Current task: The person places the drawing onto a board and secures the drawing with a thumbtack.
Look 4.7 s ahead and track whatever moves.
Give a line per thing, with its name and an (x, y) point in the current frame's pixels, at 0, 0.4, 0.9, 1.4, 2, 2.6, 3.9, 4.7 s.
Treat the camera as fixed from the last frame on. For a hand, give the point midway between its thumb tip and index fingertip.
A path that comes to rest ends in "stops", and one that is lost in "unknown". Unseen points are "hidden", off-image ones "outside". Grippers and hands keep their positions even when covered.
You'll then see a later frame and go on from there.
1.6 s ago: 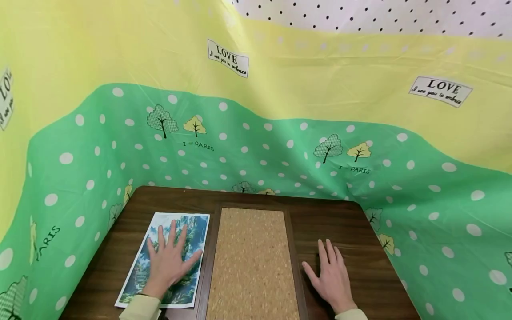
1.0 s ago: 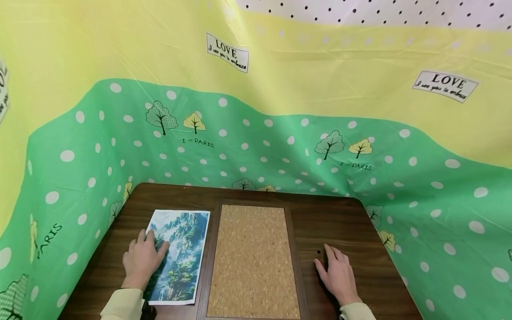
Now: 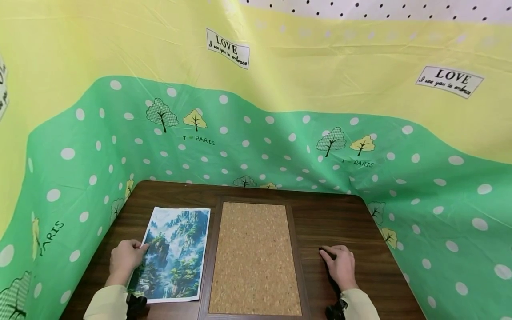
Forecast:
landscape drawing on paper: (172, 252) (169, 251) (164, 242) (182, 239) (220, 246) (238, 249) (256, 252) (256, 253)
small black thumbtack: (320, 249) (320, 249) (319, 248) (320, 248) (319, 248) (319, 249) (319, 250) (310, 237)
left hand: (149, 252) (146, 247) (140, 240) (159, 235) (198, 241) (218, 243) (236, 247) (235, 248)
right hand: (331, 251) (330, 251) (330, 251) (329, 251) (329, 250) (329, 251) (329, 252) (319, 239)

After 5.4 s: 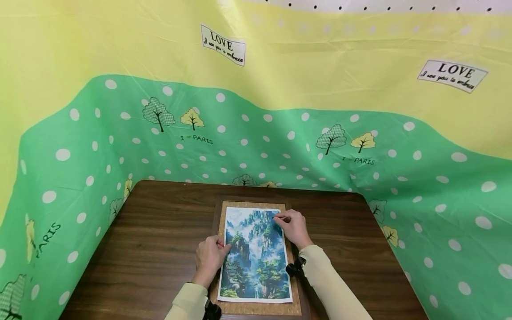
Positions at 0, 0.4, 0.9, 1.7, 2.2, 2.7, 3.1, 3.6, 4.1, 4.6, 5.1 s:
small black thumbtack: (274, 218) (264, 212) (259, 211) (255, 209) stops
right hand: (283, 219) (272, 214) (266, 214) (263, 211) (263, 212) (262, 211) (262, 211) (265, 213) stops

